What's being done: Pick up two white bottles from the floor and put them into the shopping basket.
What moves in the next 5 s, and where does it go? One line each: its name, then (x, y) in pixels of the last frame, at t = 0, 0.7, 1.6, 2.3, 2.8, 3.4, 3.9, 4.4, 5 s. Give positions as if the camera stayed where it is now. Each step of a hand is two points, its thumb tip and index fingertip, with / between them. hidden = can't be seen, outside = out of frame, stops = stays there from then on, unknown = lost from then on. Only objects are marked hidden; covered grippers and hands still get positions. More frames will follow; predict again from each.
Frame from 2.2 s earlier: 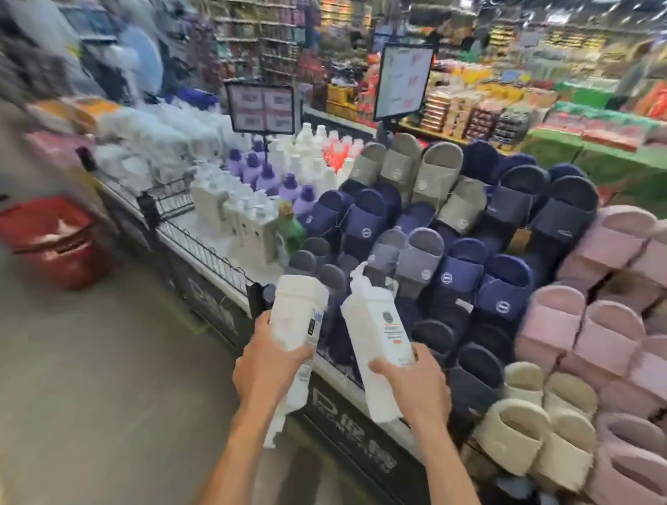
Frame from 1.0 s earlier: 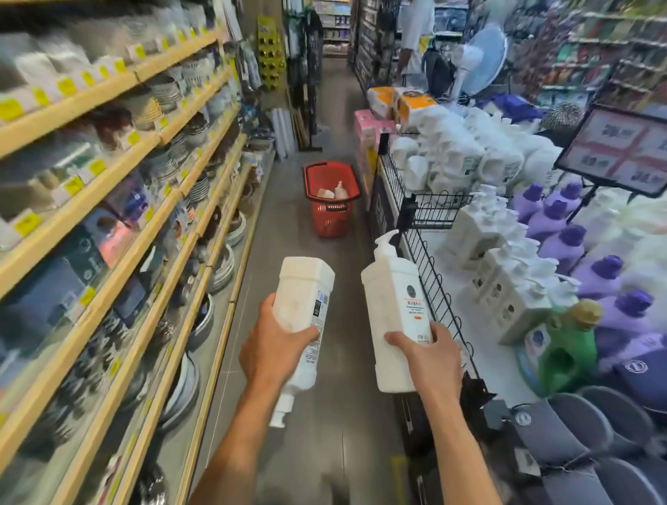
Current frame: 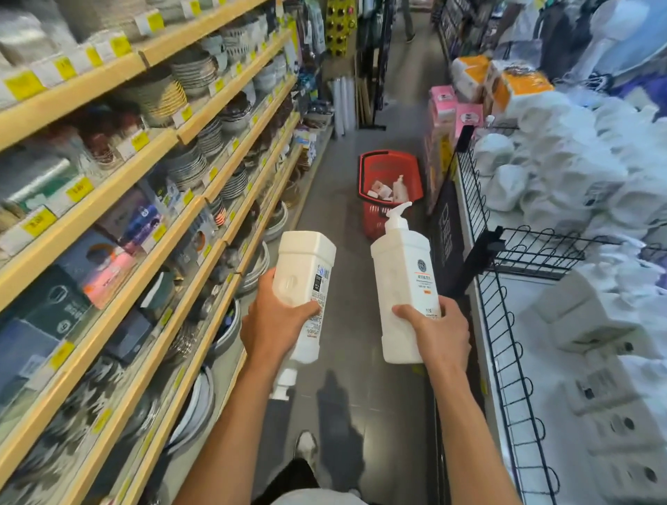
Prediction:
white pump bottle: (302, 297) (315, 165) (364, 104) (371, 72) (373, 68) (368, 85) (377, 139) (381, 162) (392, 139)
white pump bottle: (406, 294) (399, 224) (415, 163) (416, 135) (417, 123) (397, 139) (394, 186) (391, 203) (391, 201)
left hand: (321, 307)/(283, 273) (328, 189)/(304, 169) (370, 126)/(348, 114) (375, 94)/(360, 83) (375, 86)/(361, 78) (372, 98)/(362, 96) (380, 145)/(373, 143) (378, 167)/(377, 164) (393, 142)/(396, 139)
right hand: (398, 306)/(429, 297) (382, 198)/(404, 201) (409, 129)/(424, 133) (408, 95)/(422, 104) (410, 82)/(423, 92) (390, 96)/(399, 102) (391, 149)/(399, 154) (391, 175)/(397, 179) (399, 151)/(404, 153)

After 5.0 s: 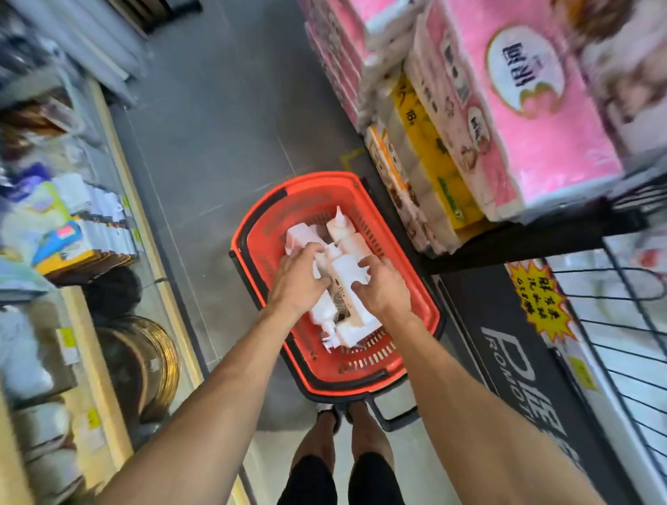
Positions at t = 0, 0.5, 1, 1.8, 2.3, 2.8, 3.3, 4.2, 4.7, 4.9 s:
left hand: (325, 279)/(324, 249) (356, 279)/(364, 241) outside unknown
right hand: (353, 283)/(361, 264) (445, 295)/(465, 261) outside unknown

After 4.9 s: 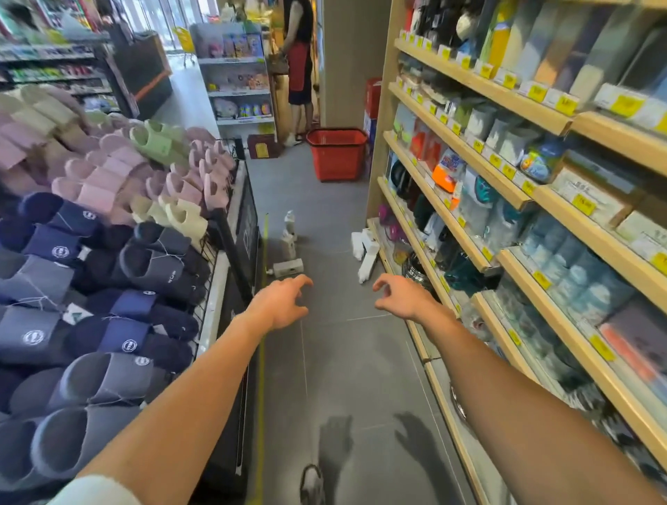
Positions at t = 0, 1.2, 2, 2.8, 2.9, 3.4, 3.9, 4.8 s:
left hand: (307, 308)/(310, 281) (299, 201)/(301, 188) (291, 164)/(294, 154) (294, 150)/(293, 143) (293, 153)/(291, 146) (282, 172)/(280, 168) (280, 185)/(278, 183) (283, 247)/(279, 245)
right hand: (375, 305)/(374, 290) (360, 206)/(357, 200) (340, 168)/(339, 163) (331, 154)/(329, 151) (327, 159)/(324, 157) (304, 174)/(301, 171) (305, 183)/(302, 182) (299, 231)/(294, 227)

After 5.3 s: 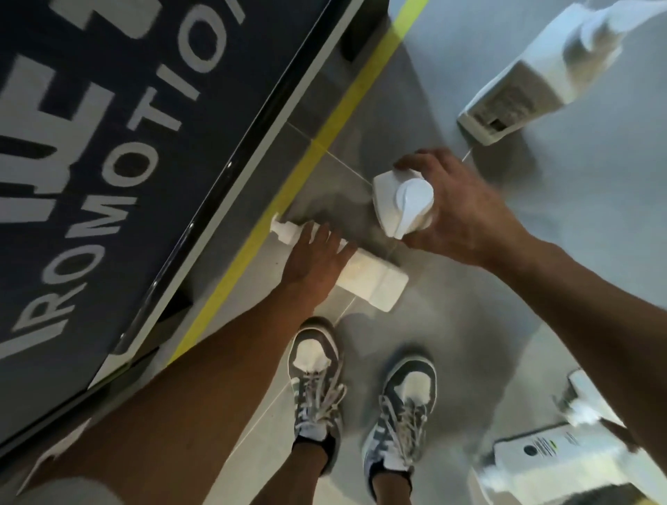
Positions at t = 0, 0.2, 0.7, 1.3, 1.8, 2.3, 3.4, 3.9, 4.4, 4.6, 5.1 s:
white pump bottle: (349, 267) (350, 267) (316, 401) hidden hidden hidden hidden hidden hidden hidden hidden
white pump bottle: (401, 203) (396, 208) outside hidden hidden hidden hidden hidden hidden hidden hidden
left hand: (327, 275)/(351, 233) (323, 275)/(344, 232) outside/(240, 371) unknown
right hand: (393, 237)/(400, 160) (380, 244)/(391, 166) unknown

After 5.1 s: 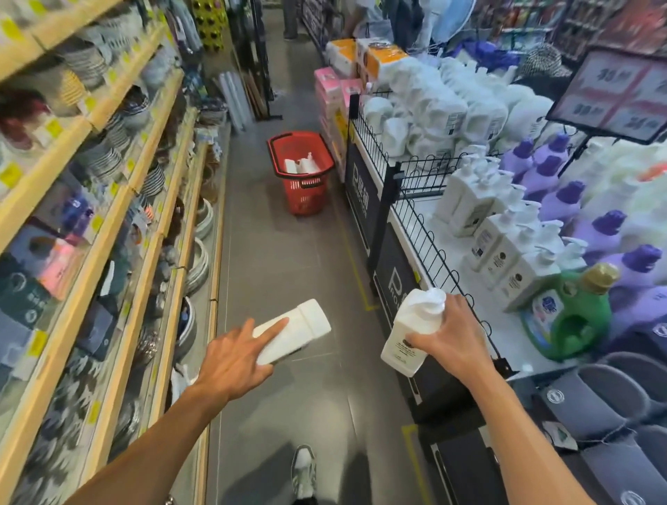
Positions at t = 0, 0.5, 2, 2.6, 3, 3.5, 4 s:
white pump bottle: (281, 335) (257, 259) (249, 138) (263, 111) (259, 102) (256, 97) (265, 100)
white pump bottle: (412, 333) (357, 261) (303, 130) (311, 104) (303, 94) (296, 89) (300, 89)
left hand: (268, 371)/(278, 322) (247, 286)/(256, 251) (246, 151)/(246, 135) (261, 122)/(261, 107) (259, 110)/(256, 97) (254, 102)/(254, 92) (263, 102)/(265, 96)
right hand: (407, 337)/(428, 297) (352, 265)/(370, 234) (301, 132)/(308, 116) (309, 105)/(315, 92) (300, 93)/(307, 81) stops

